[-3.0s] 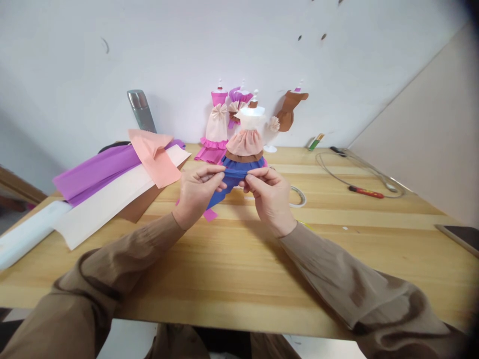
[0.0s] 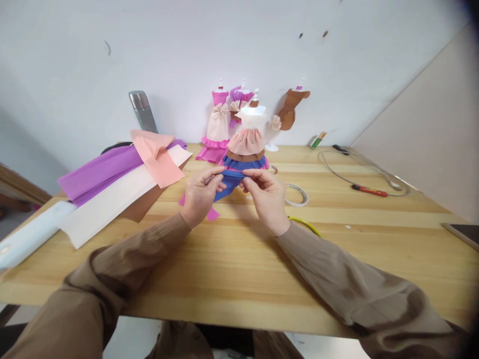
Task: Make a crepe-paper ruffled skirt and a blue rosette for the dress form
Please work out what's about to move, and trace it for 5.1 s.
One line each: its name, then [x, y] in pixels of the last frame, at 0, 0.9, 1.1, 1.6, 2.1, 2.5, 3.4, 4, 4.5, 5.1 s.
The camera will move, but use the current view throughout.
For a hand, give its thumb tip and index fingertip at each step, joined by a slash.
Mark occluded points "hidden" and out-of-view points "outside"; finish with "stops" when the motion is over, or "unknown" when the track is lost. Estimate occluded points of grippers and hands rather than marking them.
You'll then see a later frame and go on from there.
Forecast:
blue crepe paper strip: [231, 181] [232, 179] [233, 179] [235, 172] [235, 180] stops
left hand: [222, 175]/[226, 169] [223, 175]/[224, 173] [224, 176]/[223, 173] [226, 176]/[226, 175] [226, 177]/[225, 175] [226, 177]/[225, 174] [228, 177]/[226, 175] [232, 181]/[229, 162] [230, 179]/[231, 172] [227, 180]/[232, 175]

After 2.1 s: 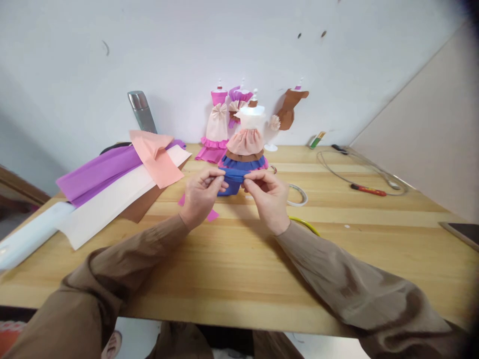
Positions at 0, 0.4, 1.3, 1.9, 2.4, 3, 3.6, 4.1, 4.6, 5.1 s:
left hand: [225, 177]/[224, 175] [225, 177]/[223, 174] [227, 177]/[225, 175] [231, 181]/[228, 163] [229, 179]/[230, 172] [226, 180]/[231, 175] [225, 180]/[227, 179] [227, 177]/[221, 176] stops

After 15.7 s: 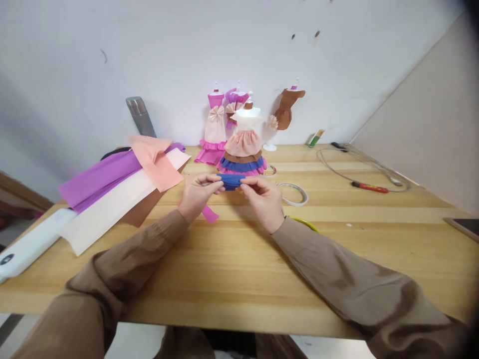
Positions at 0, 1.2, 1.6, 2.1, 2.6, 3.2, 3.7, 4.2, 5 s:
blue crepe paper strip: [231, 182] [229, 186] [229, 187] [229, 189] [230, 192] [223, 197] [230, 208] [242, 176] [243, 177]
left hand: [225, 182]/[220, 181] [224, 183]/[223, 181] [221, 184]/[221, 184] [225, 193]/[230, 179] [234, 198]/[225, 196] [226, 189]/[222, 190] [232, 199]/[230, 200] [236, 172]/[239, 141] [237, 175]/[234, 160]
right hand: [242, 185]/[240, 183] [240, 185]/[237, 183] [240, 187]/[238, 186] [243, 188]/[241, 190] [236, 193]/[234, 198] [240, 187]/[239, 178] [235, 196]/[235, 199] [252, 166]/[250, 172] [255, 169]/[250, 172]

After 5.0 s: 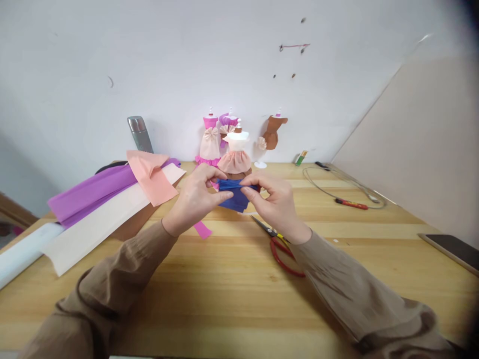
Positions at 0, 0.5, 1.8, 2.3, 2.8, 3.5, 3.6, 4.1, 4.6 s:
blue crepe paper strip: [234, 194] [236, 197] [233, 189] [235, 187] [237, 183] [236, 186] [236, 190] [234, 192] [218, 213]
left hand: [229, 192]/[226, 178] [237, 191]/[235, 186] [231, 188]/[232, 185] [232, 186]/[231, 180] [229, 184]/[222, 179] [230, 188]/[222, 188] [230, 189]/[223, 189] [226, 194]/[226, 188] [211, 217]/[210, 214]
right hand: [245, 187]/[241, 190] [243, 186]/[241, 189] [240, 187]/[242, 184] [244, 185]/[245, 185] [245, 186]/[247, 187] [246, 186]/[250, 190] [245, 185]/[249, 190] [243, 193]/[246, 195] [226, 215]/[229, 214]

